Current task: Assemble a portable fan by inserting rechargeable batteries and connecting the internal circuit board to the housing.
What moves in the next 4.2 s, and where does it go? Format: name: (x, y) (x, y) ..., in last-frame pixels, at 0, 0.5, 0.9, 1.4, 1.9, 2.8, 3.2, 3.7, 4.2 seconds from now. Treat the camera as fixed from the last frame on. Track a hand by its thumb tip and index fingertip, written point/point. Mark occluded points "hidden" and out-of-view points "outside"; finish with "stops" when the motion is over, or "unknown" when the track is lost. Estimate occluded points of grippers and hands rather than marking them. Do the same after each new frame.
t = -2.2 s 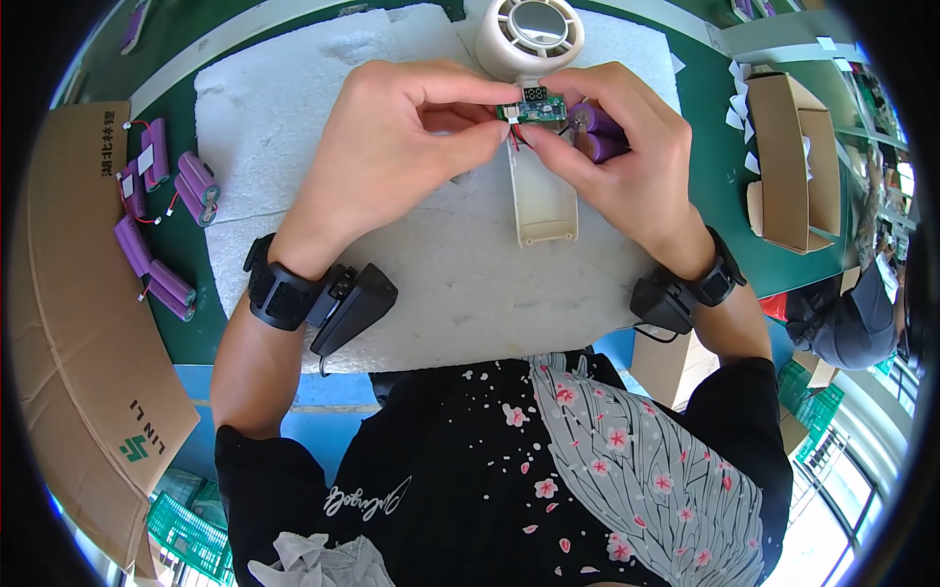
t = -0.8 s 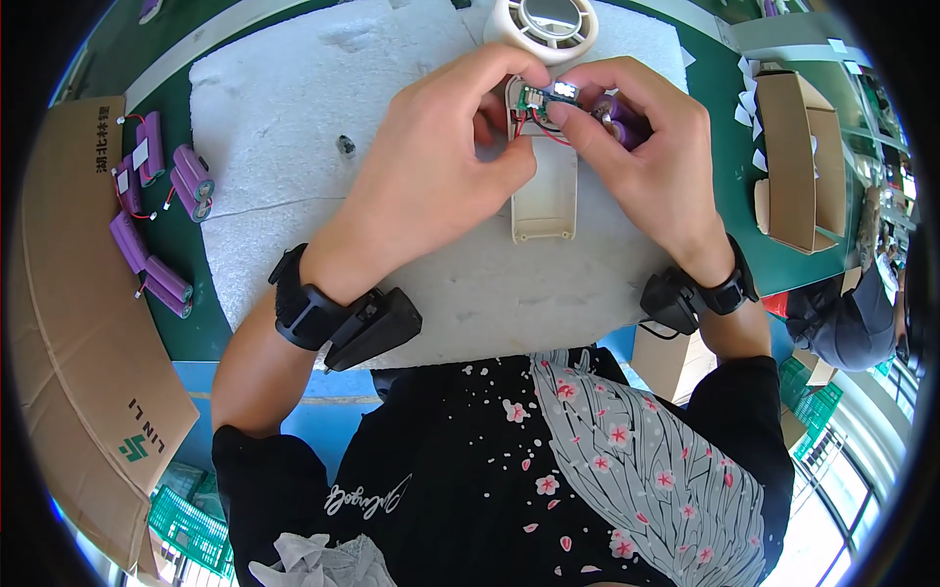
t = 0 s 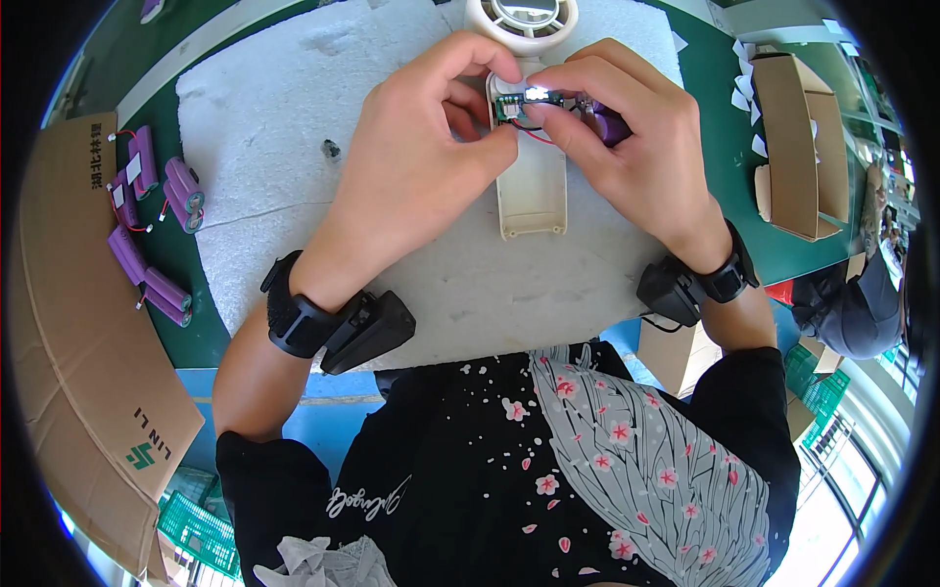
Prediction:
white handheld fan housing: (527, 112) (529, 113) (528, 115) (516, 105) (502, 96) (504, 84) (500, 88) (498, 87) (490, 82)
small green circuit board: (526, 104) (526, 104) (520, 106) (514, 98) (501, 87) (503, 89) (500, 96) (497, 96) (489, 90)
purple two-cell battery pack: (605, 120) (607, 121) (605, 111) (617, 145) (591, 107) (592, 105) (585, 109) (594, 106) (594, 106)
white adhesive backing paper: hidden hidden hidden (624, 168) (606, 102) (603, 101) (594, 104) (640, 90) hidden
left hand: (509, 135)/(514, 85) (508, 139)/(510, 87) (503, 136)/(532, 92) (486, 129)/(528, 84) (476, 116)/(513, 70) (481, 111)/(515, 71) (480, 120)/(517, 82) (477, 121)/(511, 81) (466, 113)/(502, 71)
right hand: (546, 110)/(538, 85) (545, 107)/(540, 79) (539, 102)/(544, 71) (577, 171)/(550, 95) (612, 105)/(614, 69) (625, 117)/(619, 102) (618, 126)/(618, 116) (672, 96)/(670, 80) (616, 102)/(600, 40)

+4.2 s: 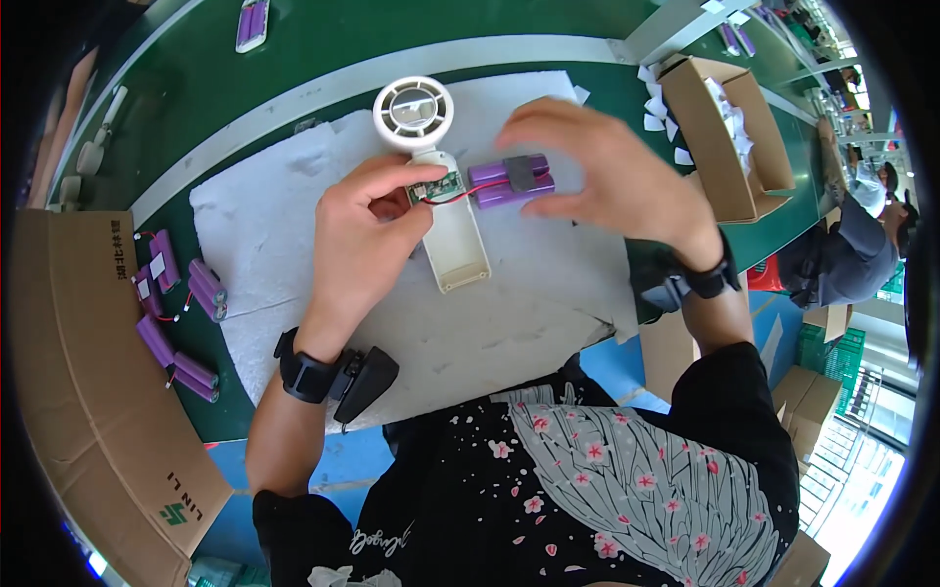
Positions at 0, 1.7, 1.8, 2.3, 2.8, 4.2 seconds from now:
white handheld fan housing: (433, 182) (453, 184) (455, 184) (462, 176) (458, 167) outside
small green circuit board: (435, 188) (453, 193) (453, 193) (450, 193) (448, 187) hidden
purple two-cell battery pack: (511, 181) (469, 252) (469, 252) (476, 244) (474, 232) outside
left hand: (421, 210)/(442, 171) (419, 209)/(452, 170) (419, 209)/(452, 171) (433, 220)/(452, 175) (455, 234)/(451, 177) (200, 283)/(190, 259)
right hand: (536, 172)/(509, 125) (492, 290)/(460, 226) (494, 290)/(464, 230) (494, 282)/(482, 245) (488, 272)/(445, 188) (472, 157)/(470, 153)

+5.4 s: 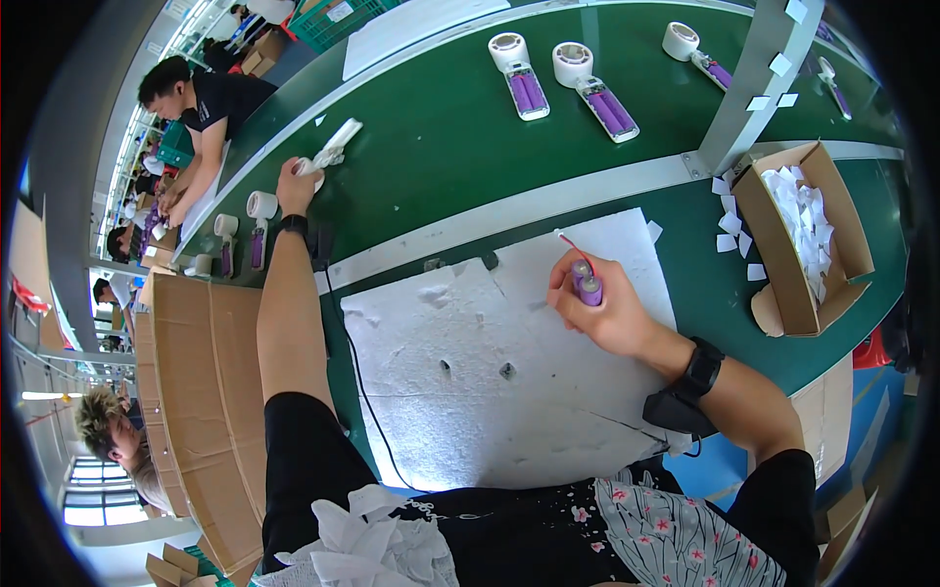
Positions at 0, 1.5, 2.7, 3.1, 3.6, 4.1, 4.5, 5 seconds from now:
purple two-cell battery pack: (587, 283) (578, 344) (580, 347) (579, 346) (591, 335) (590, 324) (592, 336) (594, 334)
white handheld fan housing: (325, 156) (562, 305) stops
small green circuit board: hidden (532, 337) (534, 339) (526, 330) (520, 328) (526, 338) (524, 338) (521, 321)
left hand: (320, 173)/(297, 156) (529, 343)/(538, 326) (517, 344)/(531, 326) (534, 346)/(537, 332) (538, 347)/(532, 332) (535, 330)/(536, 325) (531, 327)/(535, 322) (528, 347)/(529, 310)
right hand: (549, 299)/(553, 291) (563, 332)/(556, 325) (569, 337)/(554, 330) (561, 342)/(548, 327) (558, 330)/(557, 317) (560, 323)/(556, 314) (563, 331)/(554, 324) (565, 333)/(557, 328)

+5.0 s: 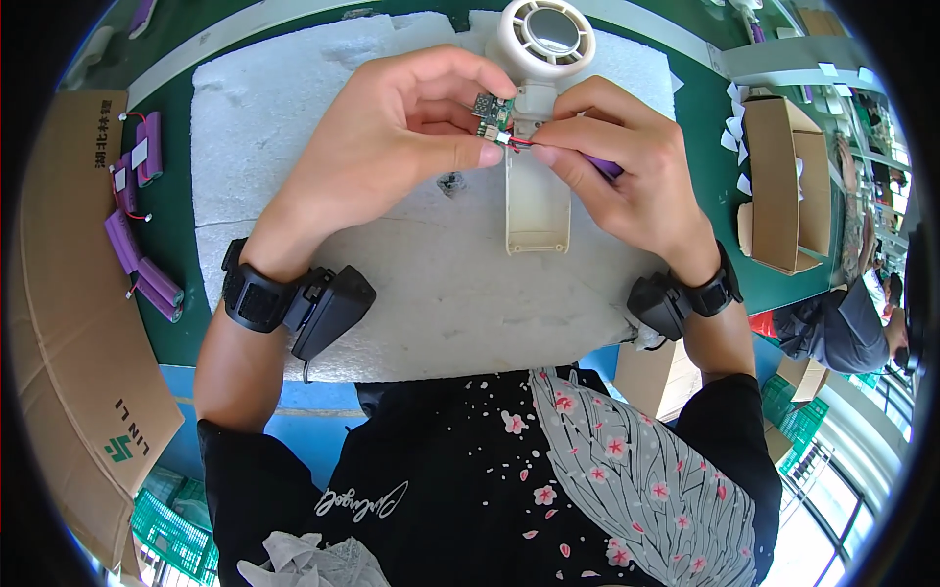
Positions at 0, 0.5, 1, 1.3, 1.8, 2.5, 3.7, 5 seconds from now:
purple two-cell battery pack: (602, 166) (601, 164) (600, 168) (605, 168) (605, 175) (568, 212) (580, 217) (580, 217)
small green circuit board: (493, 116) (507, 116) (520, 114) (522, 107) (528, 115) (528, 114) (538, 119) (533, 132)
left hand: (496, 158)/(509, 103) (499, 155)/(514, 106) (498, 144)/(528, 98) (492, 137)/(531, 80) (486, 144)/(534, 84) (497, 144)/(534, 86) (499, 142)/(517, 109) (505, 160)/(524, 109)
right hand: (547, 154)/(542, 143) (549, 156)/(549, 148) (547, 160)/(546, 143) (546, 153)/(546, 133) (537, 176)/(551, 159) (545, 134)/(552, 105) (527, 138)/(533, 89) (542, 141)/(546, 113)

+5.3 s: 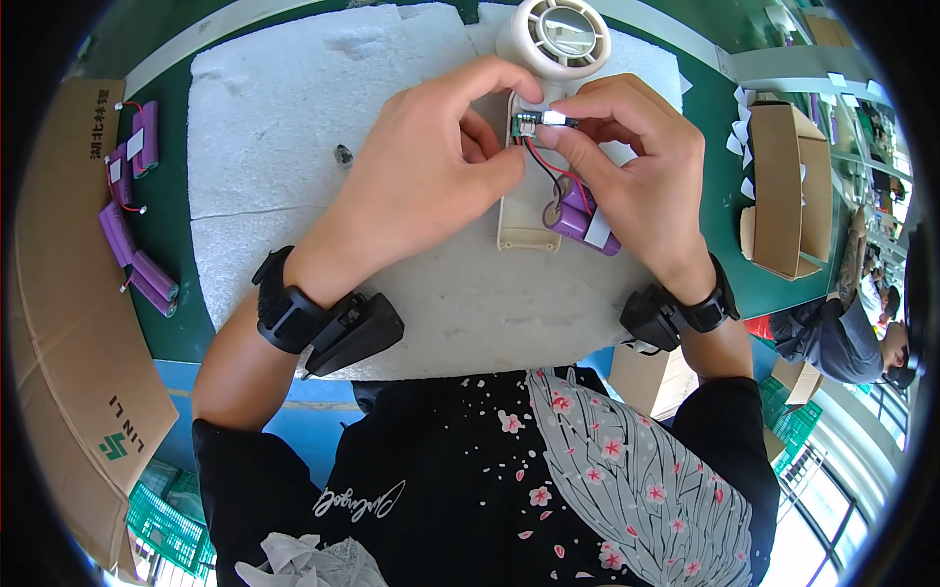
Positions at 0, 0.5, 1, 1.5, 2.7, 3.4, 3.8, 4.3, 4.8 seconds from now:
purple two-cell battery pack: (586, 220) (586, 220) (586, 220) (591, 215) (595, 159) (596, 158) (591, 161) (595, 158) (603, 158)
white handheld fan housing: (540, 119) (538, 116) (536, 119) (542, 120) (515, 101) (520, 98) (517, 101) (521, 99) (524, 98)
small green circuit board: (540, 123) (540, 118) (529, 119) (540, 124) (513, 110) (518, 106) (516, 110) (519, 106) (524, 106)
white adhesive backing paper: (598, 229) (598, 229) (598, 229) (602, 230) (604, 158) (603, 153) (600, 157) (606, 153) hidden
left hand: (507, 158)/(528, 105) (506, 149)/(525, 101) (498, 139)/(539, 109) (511, 147)/(555, 121) (491, 130)/(529, 99) (495, 130)/(530, 98) (496, 134)/(534, 99) (499, 127)/(535, 97) (501, 127)/(544, 98)
right hand: (551, 134)/(558, 108) (550, 129)/(556, 99) (550, 125)/(568, 109) (571, 214)/(589, 151) (605, 189)/(605, 163) (616, 183)/(612, 172) (614, 181)/(612, 173) (627, 169)/(632, 158) (770, 135)/(778, 104)

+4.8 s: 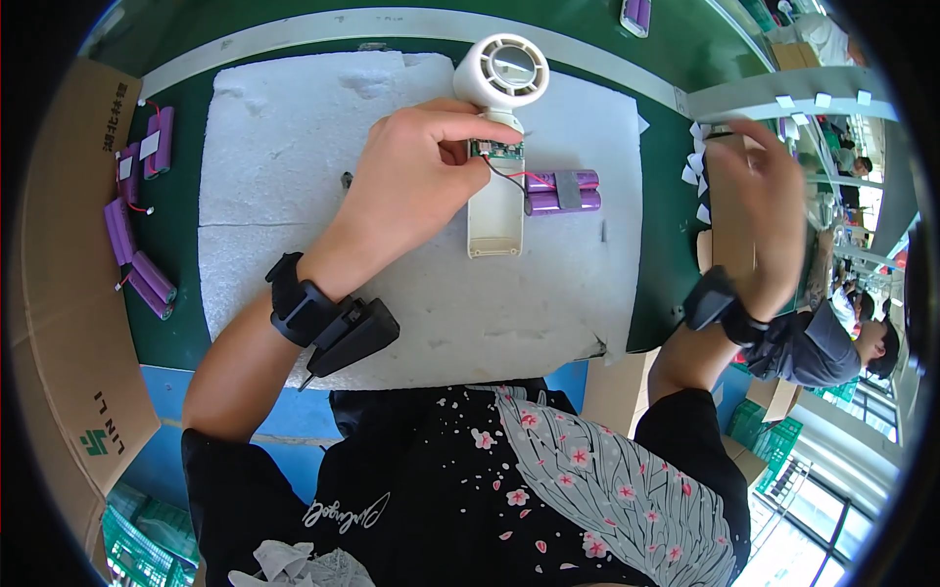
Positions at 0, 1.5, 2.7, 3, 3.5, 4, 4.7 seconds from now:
purple two-cell battery pack: (562, 192) (532, 228) (495, 214) (494, 208) (509, 232) (515, 215) hidden
white handheld fan housing: (496, 142) (493, 147) (496, 151) (495, 146) (513, 173) (523, 159) outside
small green circuit board: (496, 150) (495, 157) (490, 160) (491, 153) (503, 180) (514, 158) hidden
left hand: (477, 168)/(513, 142) (479, 168)/(507, 133) (471, 179)/(502, 142) (476, 202)/(500, 145) (503, 223)/(523, 166) (508, 205)/(533, 140) (266, 46)/(214, 6)
right hand: (715, 160)/(723, 131) (557, 290)/(514, 184) (510, 254)/(543, 242) (497, 252)/(525, 210) (515, 210)/(513, 184) (520, 250)/(522, 173) outside

